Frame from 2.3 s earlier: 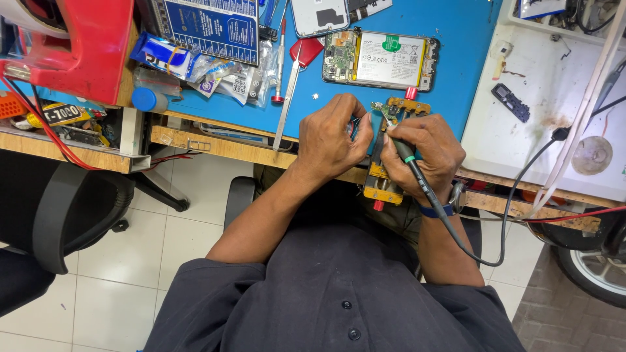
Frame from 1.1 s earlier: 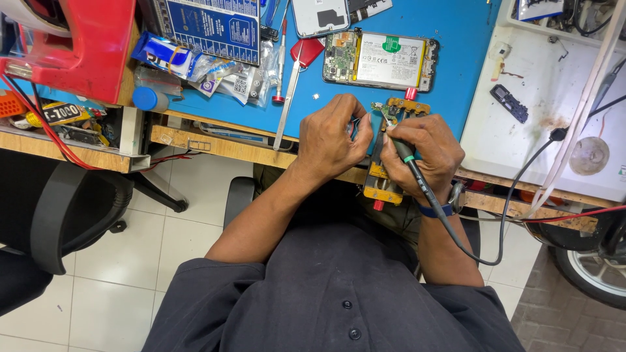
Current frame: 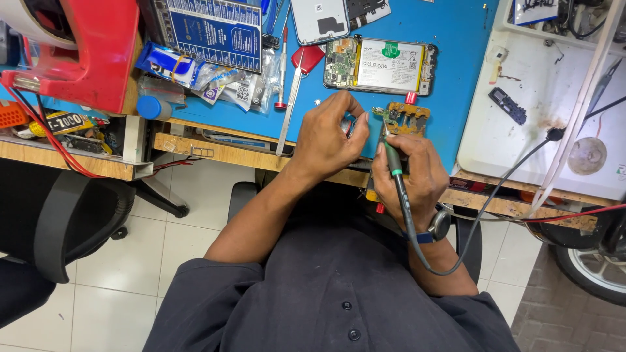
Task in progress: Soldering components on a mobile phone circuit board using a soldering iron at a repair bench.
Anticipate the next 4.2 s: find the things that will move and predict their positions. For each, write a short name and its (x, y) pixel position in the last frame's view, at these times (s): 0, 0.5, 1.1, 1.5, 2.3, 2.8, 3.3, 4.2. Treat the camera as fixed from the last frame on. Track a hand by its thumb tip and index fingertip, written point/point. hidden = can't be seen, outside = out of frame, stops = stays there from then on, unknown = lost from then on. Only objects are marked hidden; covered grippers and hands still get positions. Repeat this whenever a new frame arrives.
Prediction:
green and black soldering iron: (396, 173) (392, 196) (397, 187) (395, 177) stops
yellow PCB clamp holding a small circuit board: (395, 153) (398, 146) (408, 139) stops
red spool of solder wire: (347, 125) (341, 121) (338, 144) stops
left hand: (363, 112)/(357, 115) (362, 108)/(359, 113) (353, 130)/(350, 132) (355, 128)/(349, 133) (355, 128)/(349, 133) (363, 130)/(356, 134) (364, 129)/(356, 134) (359, 127)/(352, 133)
right hand: (384, 145)/(388, 142) (377, 177)/(377, 162) (382, 165)/(378, 149) (375, 155)/(378, 150) stops

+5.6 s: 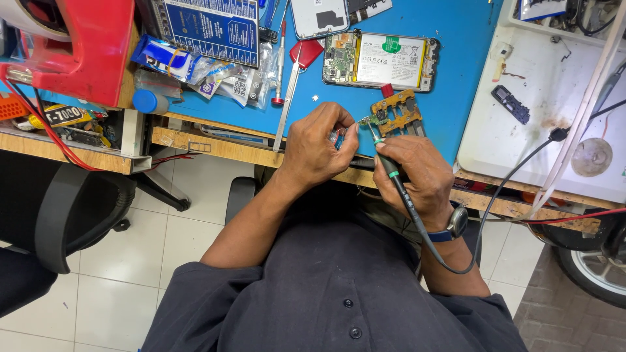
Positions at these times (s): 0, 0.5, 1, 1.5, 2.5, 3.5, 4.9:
green and black soldering iron: (393, 175) (394, 175) (394, 176) (394, 176) (418, 184) (453, 192) (616, 184)
red spool of solder wire: (336, 138) (337, 138) (336, 137) (336, 138) hidden (317, 108) (317, 108)
left hand: (355, 125)/(349, 130) (355, 125)/(349, 130) (355, 125)/(348, 130) (355, 125)/(348, 131) (330, 113)/(332, 92) (309, 94)/(313, 89) (314, 142)/(321, 131)
right hand: (373, 155)/(376, 149) (374, 154)/(376, 148) (373, 155)/(375, 149) (373, 157)/(375, 150) (397, 160)/(406, 154) (427, 166)/(439, 158) (588, 157)/(620, 159)

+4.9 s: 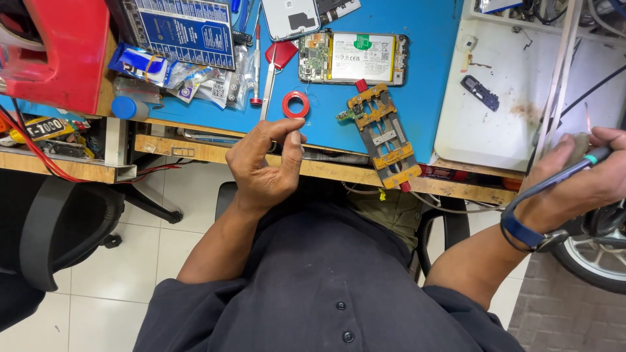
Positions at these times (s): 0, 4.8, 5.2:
green and black soldering iron: (590, 159) (440, 185) (449, 182)
right hand: (562, 136)/(590, 134) (418, 156)/(418, 147) (425, 155)/(431, 140)

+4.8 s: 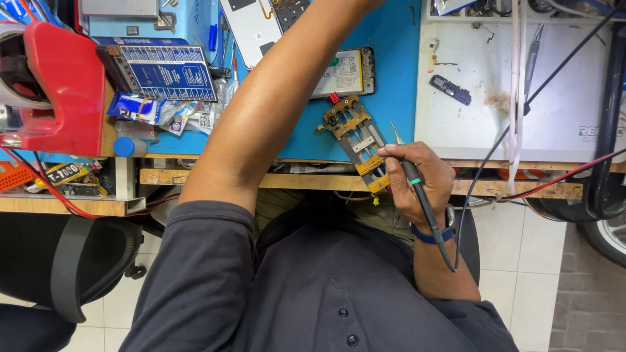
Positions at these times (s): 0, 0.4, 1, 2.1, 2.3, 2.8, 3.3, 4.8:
green and black soldering iron: (415, 182) (422, 178) (390, 173) (354, 171) stops
small whitish spool of wire: hidden (344, 47) (299, 155) stops
right hand: (390, 156)/(389, 147) (395, 154)/(399, 139) (361, 155)/(368, 146) (336, 157)/(327, 154) stops

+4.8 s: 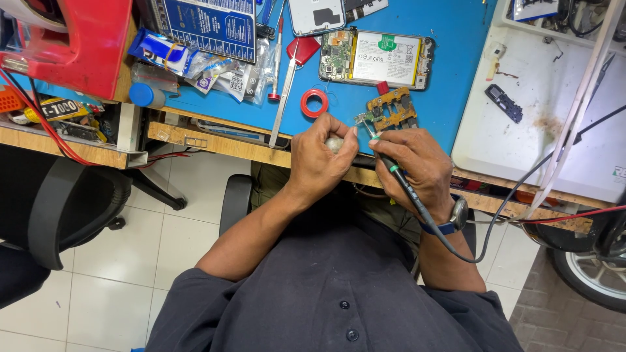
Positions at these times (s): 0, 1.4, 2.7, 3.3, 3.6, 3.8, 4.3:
green and black soldering iron: (394, 169) (394, 168) (400, 170) (419, 191) (409, 202) stops
yellow PCB clamp holding a small circuit board: (402, 134) (402, 134) (402, 134) (400, 137) (393, 151) stops
small whitish spool of wire: (335, 144) (335, 143) (333, 147) (294, 136) (295, 141) (297, 140) (313, 147)
left hand: (354, 129)/(348, 139) (354, 129)/(348, 139) (352, 132)/(346, 142) (309, 112)/(308, 121) (310, 117)/(309, 125) (314, 118)/(312, 127) (334, 129)/(330, 137)
right hand: (376, 149)/(370, 145) (378, 149)/(370, 144) (378, 149)/(377, 146) (402, 187)/(396, 167) (393, 204)/(390, 186) (387, 206)/(388, 186) (389, 200)/(389, 181)

